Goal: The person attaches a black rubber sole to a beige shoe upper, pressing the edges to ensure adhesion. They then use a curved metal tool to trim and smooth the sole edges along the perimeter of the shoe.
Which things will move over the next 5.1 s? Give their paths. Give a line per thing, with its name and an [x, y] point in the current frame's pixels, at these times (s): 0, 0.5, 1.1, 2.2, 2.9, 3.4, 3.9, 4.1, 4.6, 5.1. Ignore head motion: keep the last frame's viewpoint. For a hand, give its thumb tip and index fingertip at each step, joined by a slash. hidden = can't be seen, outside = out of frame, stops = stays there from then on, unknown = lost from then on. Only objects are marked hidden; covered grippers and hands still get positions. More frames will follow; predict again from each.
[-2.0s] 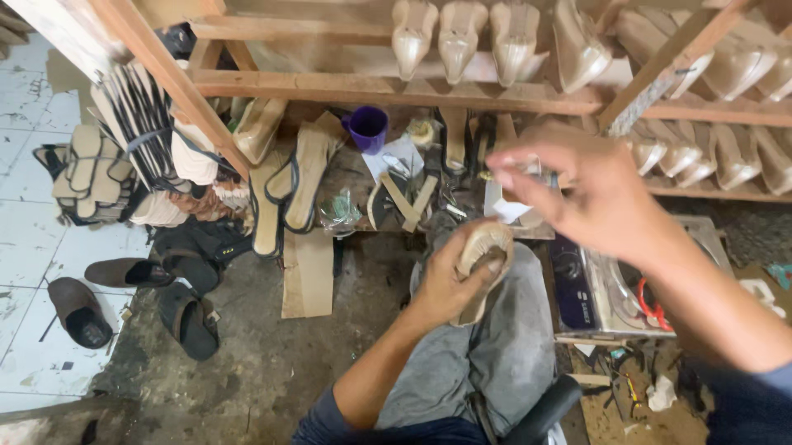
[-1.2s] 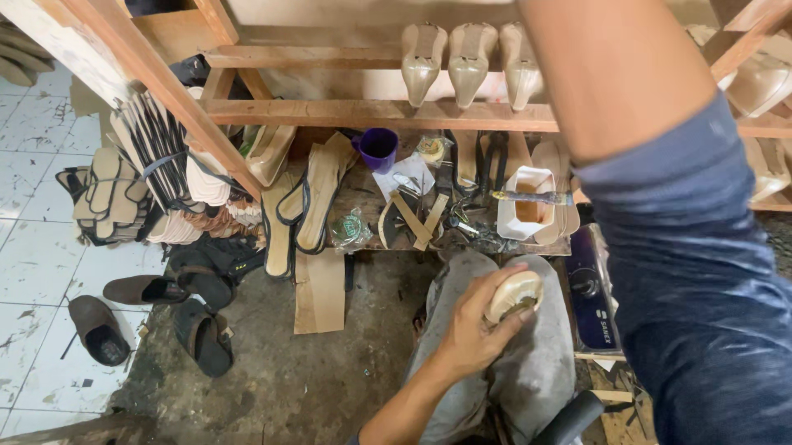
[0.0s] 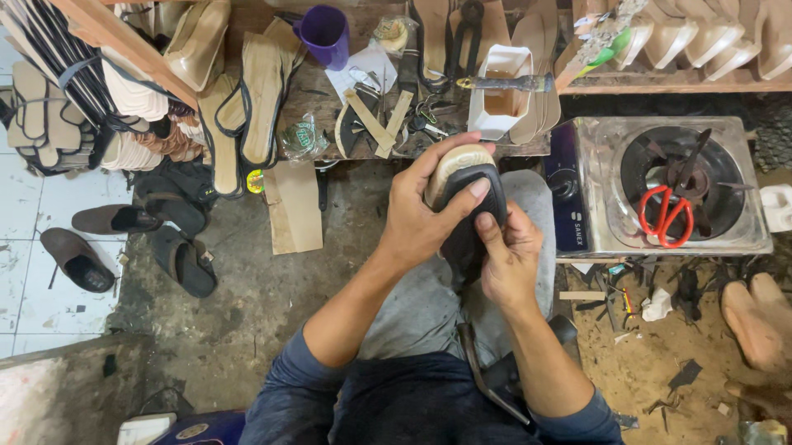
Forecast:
beige shoe upper on a last: [455, 192] [458, 196] [459, 195] [437, 213] [413, 191] [408, 195] [413, 171] [411, 172] [416, 185] [443, 194]
black rubber sole: [469, 222] [467, 224] [469, 222] [441, 233] [400, 208] [393, 212] [408, 186] [427, 170] [412, 197] [431, 213]
left hand: [479, 187]/[475, 136] [476, 182]/[475, 141] [473, 179]/[476, 147] [439, 174]/[450, 159] [360, 133]/[378, 125] [353, 140]/[369, 128] [335, 110]/[382, 108] [359, 100]/[400, 88] [414, 183]/[388, 121] [421, 203]/[384, 153]
right hand: [483, 217]/[477, 208] [479, 219]/[475, 210] [478, 218]/[473, 212] [446, 224]/[443, 225] [412, 220]/[424, 240] [408, 223]/[416, 242] [422, 195]/[420, 218] [439, 176]/[435, 200] [430, 202]/[427, 227] [471, 245]/[465, 239]

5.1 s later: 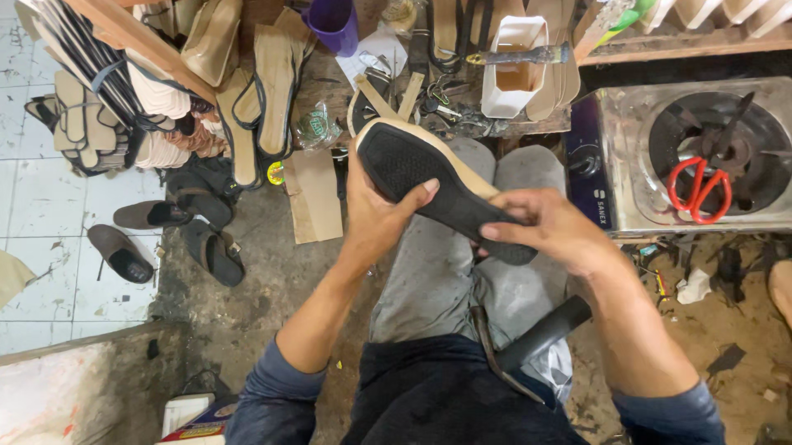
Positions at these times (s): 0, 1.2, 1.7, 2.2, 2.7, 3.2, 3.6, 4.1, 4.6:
beige shoe upper on a last: [455, 176] [484, 269] [487, 265] [487, 264] [479, 271] [480, 182] [471, 194] [478, 173] [462, 186]
black rubber sole: [443, 195] [489, 287] [490, 278] [490, 275] [482, 298] [492, 212] [474, 222] [483, 202] [461, 210]
left hand: [433, 185]/[393, 137] [482, 266]/[475, 244] [484, 259]/[474, 241] [487, 258]/[473, 227] [502, 275]/[496, 223] [501, 228]/[503, 168] [495, 233]/[496, 187] [476, 203]/[465, 175] [457, 214]/[448, 183]
right hand: [485, 226]/[480, 221] [495, 278]/[516, 242] [496, 274]/[516, 238] [499, 274]/[536, 175] [485, 305]/[527, 215] [496, 220]/[522, 194] [489, 225]/[512, 207] [476, 216]/[506, 178] [469, 216]/[482, 201]

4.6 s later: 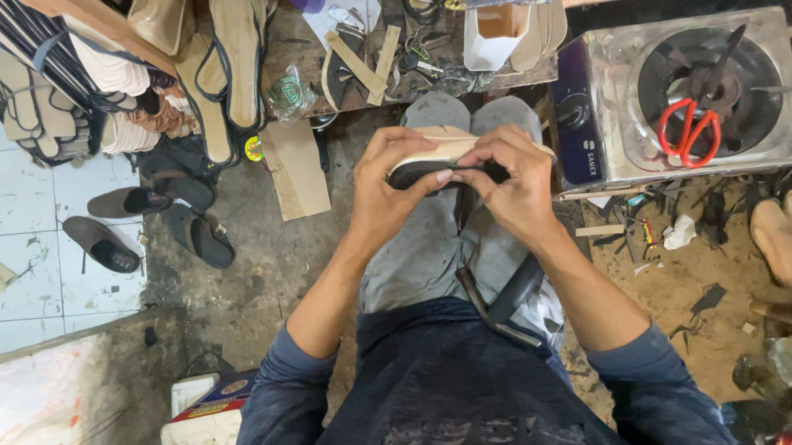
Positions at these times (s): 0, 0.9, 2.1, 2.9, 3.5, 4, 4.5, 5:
beige shoe upper on a last: [448, 146] [448, 154] [456, 164] [457, 169] [483, 103] [451, 161] [467, 162] [455, 167]
black rubber sole: [448, 172] [452, 179] [467, 183] [461, 191] [483, 131] [442, 192] [449, 203] [442, 204]
left hand: [445, 176]/[433, 145] [444, 178]/[426, 147] [486, 180]/[481, 151] [497, 191]/[498, 163] [475, 157]/[460, 100] [448, 206]/[444, 143] [460, 210]/[454, 170] [430, 211]/[434, 167]
right hand: [457, 177]/[470, 161] [470, 176]/[480, 160] [499, 189]/[519, 160] [503, 196]/[509, 162] [496, 176]/[541, 80] [454, 203]/[469, 181] [465, 203]/[479, 189] [447, 210]/[464, 195]

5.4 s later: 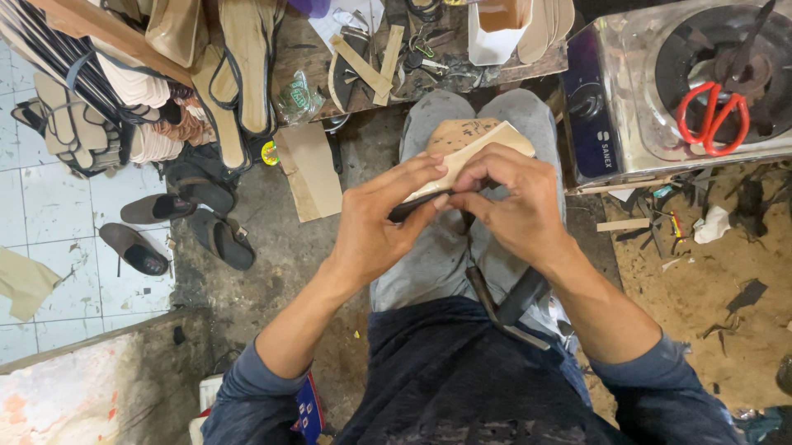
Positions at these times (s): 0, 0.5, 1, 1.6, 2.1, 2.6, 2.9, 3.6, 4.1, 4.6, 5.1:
black rubber sole: [445, 198] [445, 195] [452, 187] [468, 179] [471, 172] [469, 172] [469, 176] [463, 181] [460, 175] [451, 186] [451, 184]
left hand: [441, 204]/[440, 167] [428, 202]/[419, 168] [437, 204]/[431, 178] [478, 190]/[456, 179] [482, 180]/[457, 175] [482, 180]/[458, 175] [482, 183]/[458, 176] [459, 188]/[443, 180] [458, 184]/[443, 176] [439, 191]/[423, 179] [441, 183]/[424, 167]
right hand: [449, 201]/[465, 181] [446, 199]/[460, 184] [498, 194]/[485, 170] [509, 185]/[504, 170] [503, 184]/[508, 144] [502, 182]/[499, 132] [496, 181]/[496, 136] [484, 178]/[488, 164] [474, 179]/[471, 148] [459, 187]/[463, 172] [450, 189]/[456, 158]

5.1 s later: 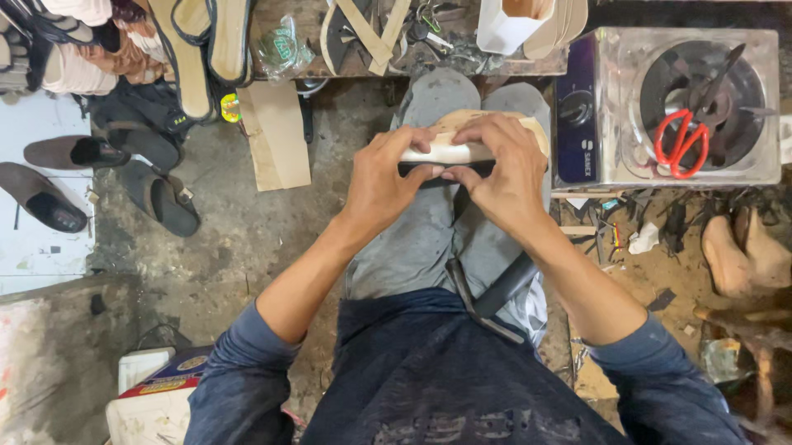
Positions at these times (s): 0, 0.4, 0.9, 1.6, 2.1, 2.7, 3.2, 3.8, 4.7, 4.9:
beige shoe upper on a last: [452, 142] [450, 142] [447, 141] [455, 100] [465, 117] [466, 90] [457, 103] [457, 111] [423, 160] [440, 186]
black rubber sole: [448, 171] [442, 173] [438, 174] [438, 96] [451, 112] [462, 111] [453, 127] [453, 140] [444, 150] [463, 164]
left hand: [437, 168]/[424, 149] [427, 167]/[423, 133] [403, 163]/[409, 134] [387, 99]/[421, 75] [411, 99]/[426, 57] [445, 110]/[445, 53] [456, 106]/[455, 64] [453, 104]/[462, 78] [381, 128]/[459, 90] [419, 153]/[452, 120]
right hand: [446, 176]/[459, 144] [442, 174]/[450, 135] [447, 176]/[446, 136] [436, 206]/[464, 131] [443, 230]/[468, 145] [458, 116]/[483, 57] [477, 104]/[469, 48] [485, 92]/[460, 53] [486, 266]/[465, 241] [510, 309]/[484, 286]

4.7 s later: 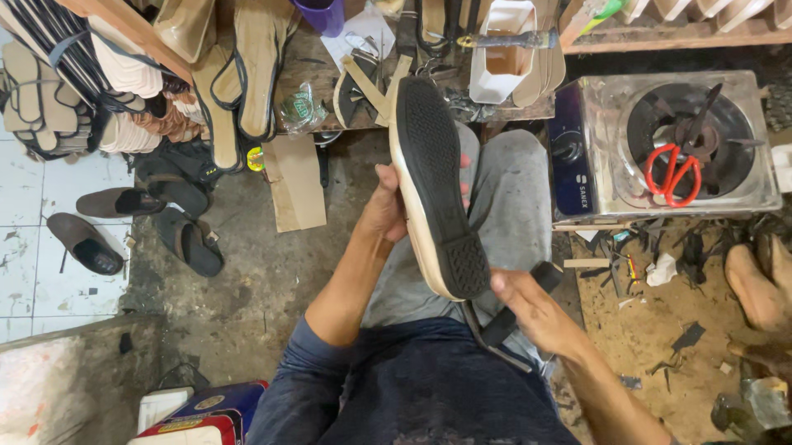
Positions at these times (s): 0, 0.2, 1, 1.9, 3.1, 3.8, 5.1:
beige shoe upper on a last: [421, 198] [440, 221] [459, 300] [459, 287] [462, 286] [458, 269] [464, 258]
black rubber sole: [439, 188] [459, 200] [481, 291] [482, 274] [485, 270] [487, 257] [491, 241]
curved metal hammer tool with black handle: [501, 324] [513, 328] [539, 330] [536, 283] [534, 237] [538, 286] [536, 227]
left hand: [381, 171]/[451, 136] [417, 192]/[448, 162] [464, 265]/[475, 262] [464, 262]/[470, 258] [470, 261]/[471, 256] [472, 201]/[487, 208] [468, 173]/[498, 213]
right hand: [488, 296]/[468, 273] [518, 341]/[491, 318] [529, 317]/[517, 299] [521, 287]/[519, 275] [509, 247]/[507, 234] [547, 273]/[534, 259] [533, 219]/[525, 214]

